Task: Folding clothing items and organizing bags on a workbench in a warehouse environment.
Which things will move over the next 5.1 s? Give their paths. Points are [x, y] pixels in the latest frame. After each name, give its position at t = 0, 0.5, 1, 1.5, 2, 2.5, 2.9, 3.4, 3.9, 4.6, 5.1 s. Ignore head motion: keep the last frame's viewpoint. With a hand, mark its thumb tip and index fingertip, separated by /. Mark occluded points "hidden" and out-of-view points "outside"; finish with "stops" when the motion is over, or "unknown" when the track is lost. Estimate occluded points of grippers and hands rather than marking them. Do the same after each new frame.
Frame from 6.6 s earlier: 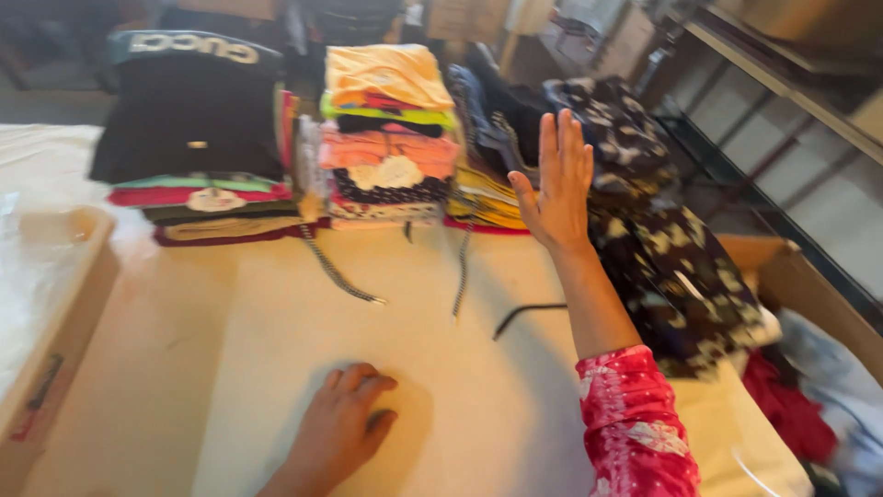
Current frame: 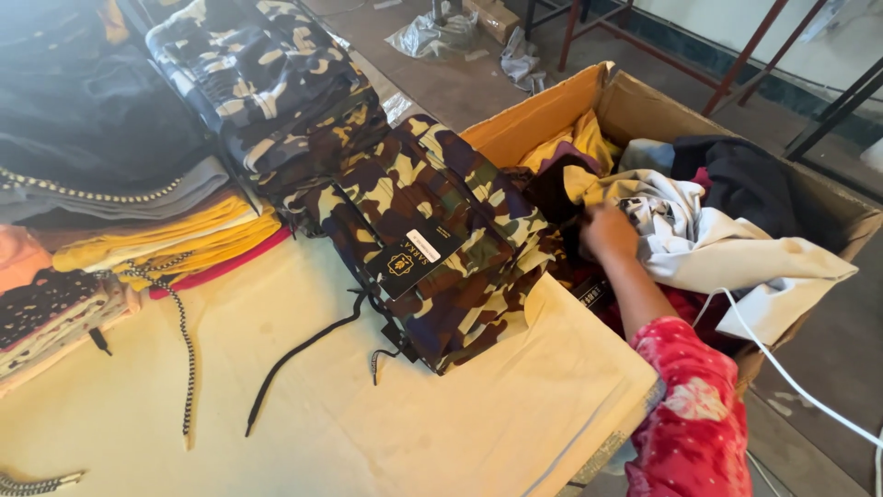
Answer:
black pants with striped drawstring: [566, 221] [714, 164] outside outside outside outside outside outside outside outside outside
right hand: [588, 214]/[589, 209] [845, 31]/[860, 65] unknown

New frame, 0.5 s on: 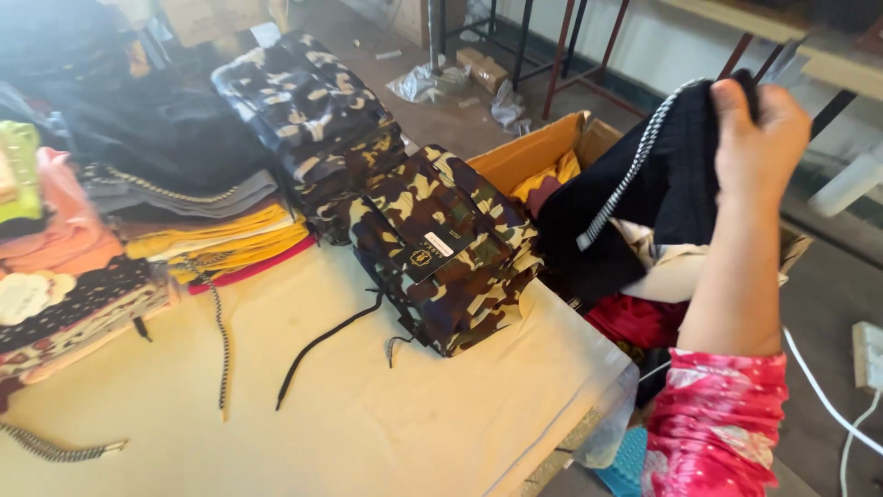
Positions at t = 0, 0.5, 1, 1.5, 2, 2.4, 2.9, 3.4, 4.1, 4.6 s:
black pants with striped drawstring: [646, 186] [520, 339] outside outside outside outside outside outside outside outside
right hand: [717, 93]/[732, 116] [534, 133]/[507, 152] outside [337, 360]/[351, 338] [366, 379]/[397, 354] [370, 399]/[405, 356] [369, 389]/[369, 368] [399, 355]/[380, 361] [358, 331]/[368, 304] [182, 424]/[170, 350]

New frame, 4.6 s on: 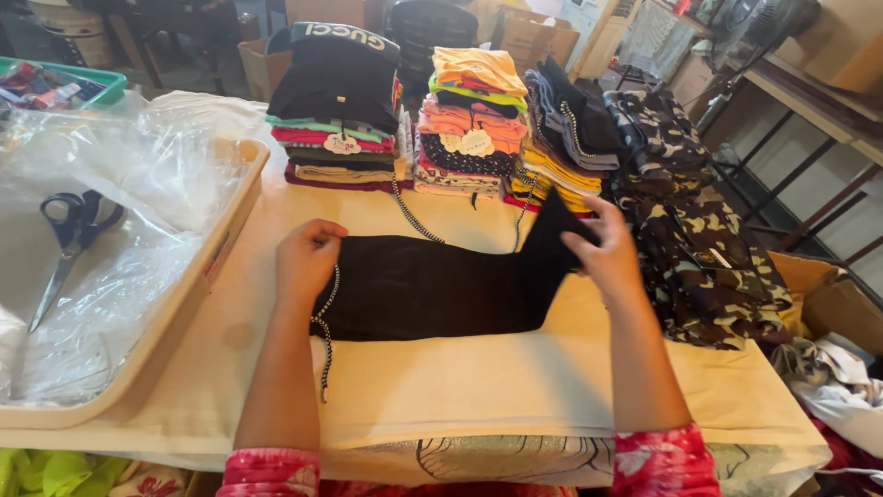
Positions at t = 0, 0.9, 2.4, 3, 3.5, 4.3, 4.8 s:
black pants with striped drawstring: [439, 287] [420, 293] [443, 299] [441, 298] [448, 294] [456, 298] [478, 283]
left hand: [332, 238]/[339, 231] [330, 261]/[325, 251] [395, 254]/[386, 277] [403, 278]/[376, 271] [419, 285]/[399, 273] [423, 300]/[392, 287] [431, 297]/[406, 262]
right hand: [565, 239]/[583, 201] [512, 291]/[532, 293] [450, 267]/[450, 243] [492, 262]/[503, 266] [480, 275]/[485, 264] [494, 276]/[514, 274] [511, 263]/[530, 256]

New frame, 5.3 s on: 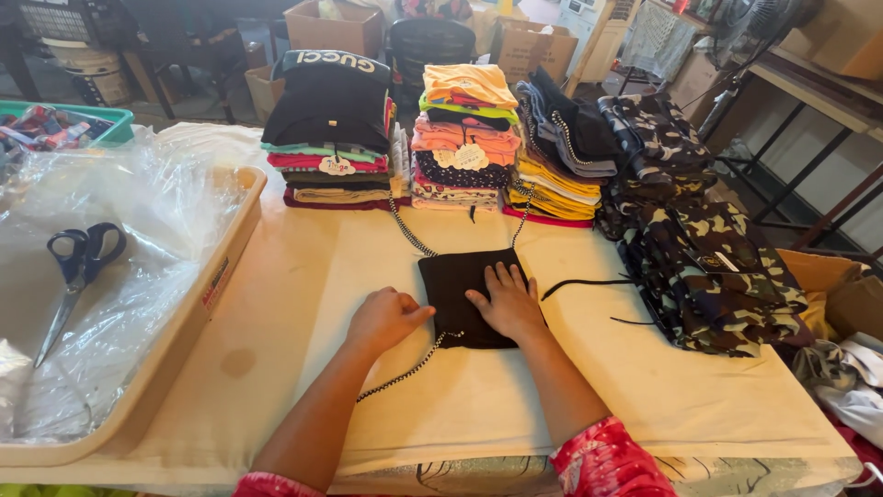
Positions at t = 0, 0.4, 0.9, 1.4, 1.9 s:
left hand: [430, 312]/[415, 314] [431, 303]/[431, 285] [397, 308]/[410, 285] [430, 282]/[454, 304] [413, 277]/[434, 304]
right hand: [468, 292]/[491, 266] [445, 306]/[460, 267] [447, 341]/[443, 284] [464, 306]/[456, 270] [448, 340]/[437, 278]

